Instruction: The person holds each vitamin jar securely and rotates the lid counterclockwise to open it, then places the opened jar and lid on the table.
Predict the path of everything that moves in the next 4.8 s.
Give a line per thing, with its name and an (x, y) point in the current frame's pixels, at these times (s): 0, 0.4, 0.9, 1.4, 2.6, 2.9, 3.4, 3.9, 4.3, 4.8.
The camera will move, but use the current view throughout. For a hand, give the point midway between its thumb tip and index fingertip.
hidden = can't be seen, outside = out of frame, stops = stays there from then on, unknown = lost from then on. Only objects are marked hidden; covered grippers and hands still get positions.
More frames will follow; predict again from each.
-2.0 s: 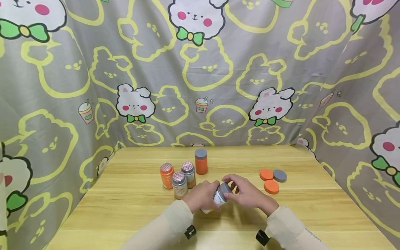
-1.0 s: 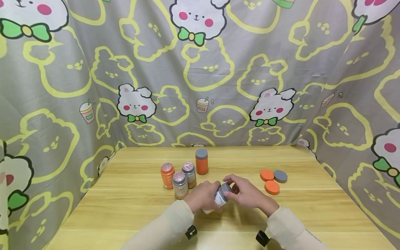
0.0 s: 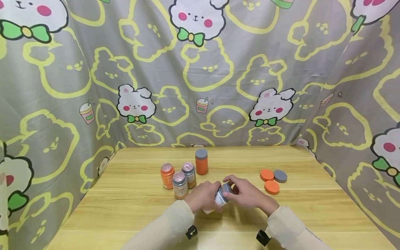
gray vitamin jar with white label: (218, 199) (217, 198) (215, 195) (212, 192) (205, 188) (203, 186) (201, 183) (202, 183) (201, 183) (199, 179)
gray jar lid: (227, 190) (228, 188) (235, 184) (254, 179) (282, 181) (284, 183) (285, 184) stops
left hand: (222, 201) (221, 201) (218, 197) (214, 194) (207, 185) (204, 184) (202, 181) (204, 179) (206, 172) (220, 192)
right hand: (223, 189) (224, 189) (232, 185) (252, 179) (280, 181) (281, 182) (282, 184) (282, 184) (280, 176) (242, 164)

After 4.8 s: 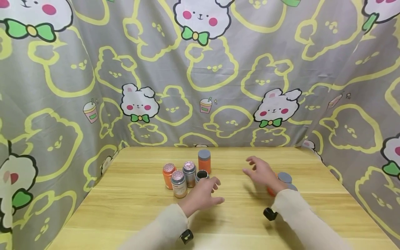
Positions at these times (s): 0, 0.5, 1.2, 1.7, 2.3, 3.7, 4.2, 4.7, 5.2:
orange vitamin jar: (205, 165) (205, 165) (208, 166) (219, 171) (245, 182) (228, 199) stops
gray jar lid: (204, 154) (204, 154) (207, 157) (219, 159) (247, 170) (237, 189) (237, 191) stops
left hand: (223, 194) (220, 205) (215, 206) (214, 206) (214, 204) (231, 206) (228, 207) stops
right hand: (246, 166) (214, 161) (205, 161) (217, 161) (244, 172) (233, 190) stops

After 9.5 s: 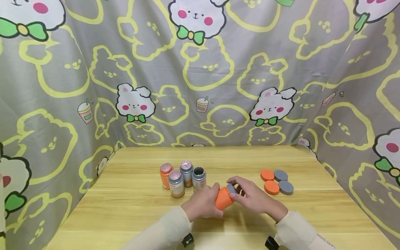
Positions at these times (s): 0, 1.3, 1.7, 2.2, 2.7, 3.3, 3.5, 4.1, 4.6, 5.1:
orange vitamin jar: (223, 199) (223, 198) (224, 199) (223, 198) (223, 197) (224, 196) (226, 193) (229, 180) (227, 172) (225, 169)
gray jar lid: (231, 190) (231, 189) (232, 189) (233, 189) (235, 187) (238, 185) (244, 183) (265, 175) (283, 169) (291, 170)
left hand: (221, 206) (221, 205) (221, 205) (221, 205) (220, 205) (220, 203) (222, 200) (229, 187) (228, 178) (225, 173)
right hand: (228, 189) (227, 190) (228, 189) (228, 190) (230, 188) (234, 185) (240, 183) (263, 173) (279, 170) (288, 170)

